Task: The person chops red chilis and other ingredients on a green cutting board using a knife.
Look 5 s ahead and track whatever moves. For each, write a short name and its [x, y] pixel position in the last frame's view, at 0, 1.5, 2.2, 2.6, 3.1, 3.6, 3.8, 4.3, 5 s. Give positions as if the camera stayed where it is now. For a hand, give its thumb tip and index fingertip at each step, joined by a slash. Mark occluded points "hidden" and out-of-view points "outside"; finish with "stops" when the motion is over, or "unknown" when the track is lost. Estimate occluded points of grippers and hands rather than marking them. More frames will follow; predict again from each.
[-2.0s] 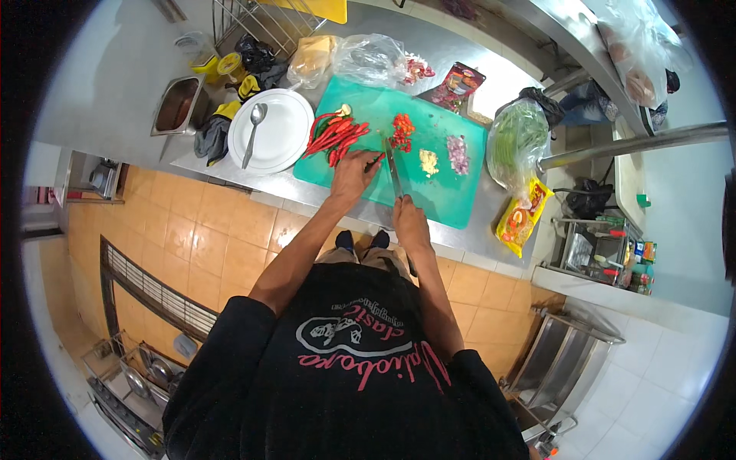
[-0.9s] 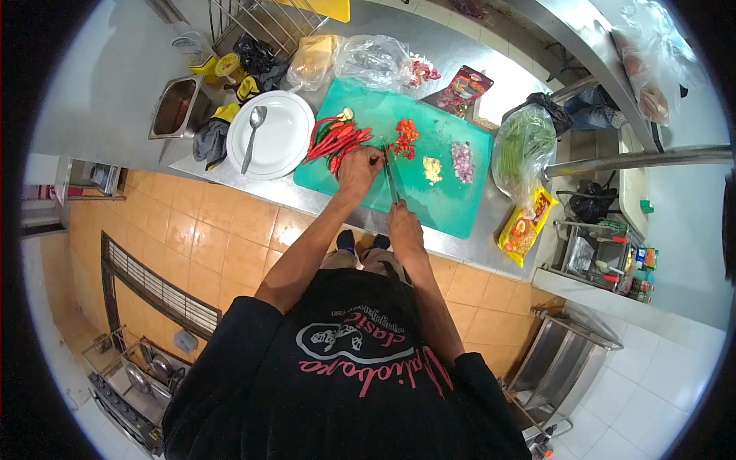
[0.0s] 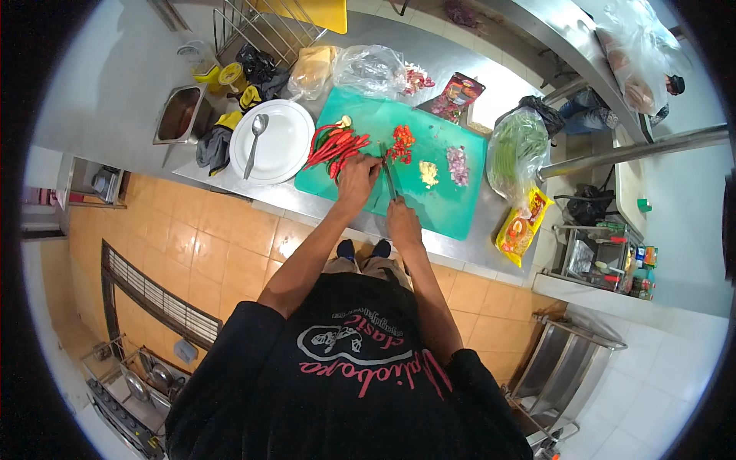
kitchen knife: [390, 182] [391, 195] [398, 186] [412, 192] [409, 189] [409, 185] [406, 187] [393, 190] [391, 193]
right hand: [392, 201]/[396, 206] [391, 214]/[396, 219] [399, 207]/[401, 213] [411, 213]/[412, 219] [409, 209]/[410, 217] [409, 206]/[410, 213] [407, 208]/[410, 215] [397, 211]/[401, 217] [393, 213]/[398, 218]

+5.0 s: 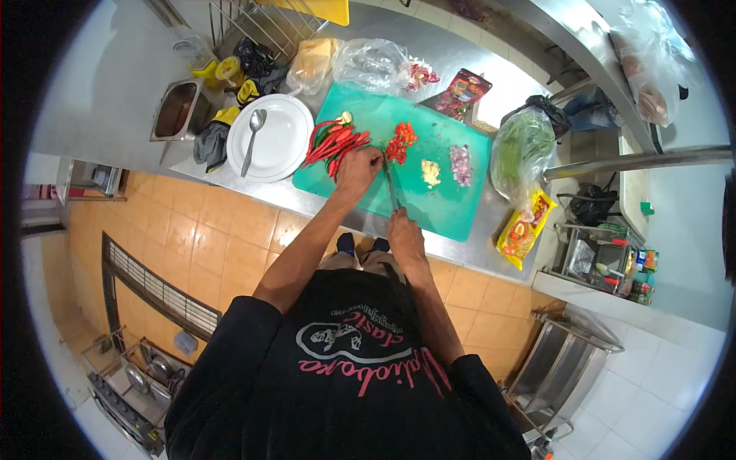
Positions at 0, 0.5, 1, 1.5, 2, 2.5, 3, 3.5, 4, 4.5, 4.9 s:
kitchen knife: [392, 190] [392, 188] [402, 184] [411, 184] [408, 178] [387, 185] stops
long curved red chili pepper: hidden hidden hidden hidden [326, 127] [326, 127] [326, 127] [322, 121] [323, 122] [320, 109] [321, 102]
left hand: [379, 160]/[378, 154] [378, 159]/[377, 153] [376, 159]/[378, 152] [379, 157]/[381, 147] [378, 156]/[379, 145] [349, 146]/[347, 138] [327, 136]/[326, 130] [322, 125]/[323, 120] [325, 126]/[325, 118] [319, 112]/[315, 108] [318, 103]/[314, 98]
right hand: [394, 210]/[399, 215] [392, 207]/[396, 211] [403, 206]/[407, 209] [411, 204]/[412, 210] [410, 194]/[414, 199] [397, 204]/[401, 209] [398, 198]/[401, 194] [392, 197]/[396, 202] [389, 195]/[393, 198] [391, 197]/[397, 200] [394, 200]/[398, 203]

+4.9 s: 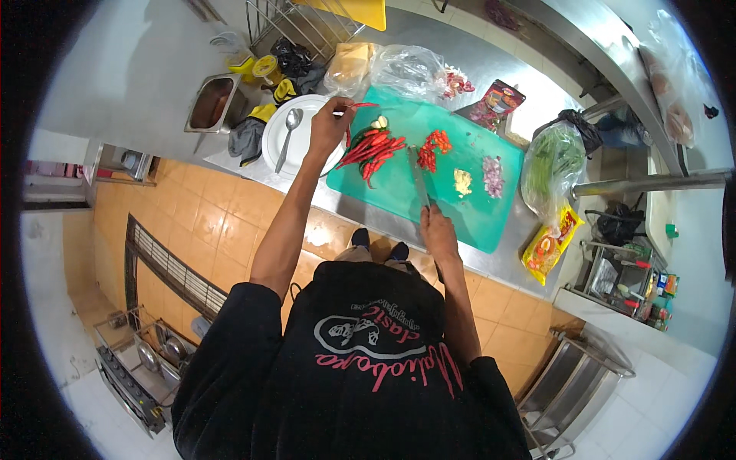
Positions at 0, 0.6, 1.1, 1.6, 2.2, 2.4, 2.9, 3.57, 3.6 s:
kitchen knife: [420, 186] [426, 185] [445, 183] [446, 183] [439, 183] [441, 178] [455, 197] stops
long curved red chili pepper: [358, 106] [384, 162] [402, 184] [400, 186] [405, 183] [403, 178] stops
left hand: [354, 107]/[350, 101] [376, 145]/[374, 135] [394, 174]/[388, 169] [387, 180]/[380, 175] [392, 179]/[384, 171] [389, 175]/[383, 169] [391, 176]/[389, 167] [395, 181]/[394, 173] [395, 181]/[395, 173]
right hand: [424, 207]/[427, 210] [430, 205]/[435, 207] [448, 204]/[451, 208] [450, 203]/[454, 207] [448, 202]/[452, 203] [449, 198]/[454, 202] [461, 218]/[464, 221] stops

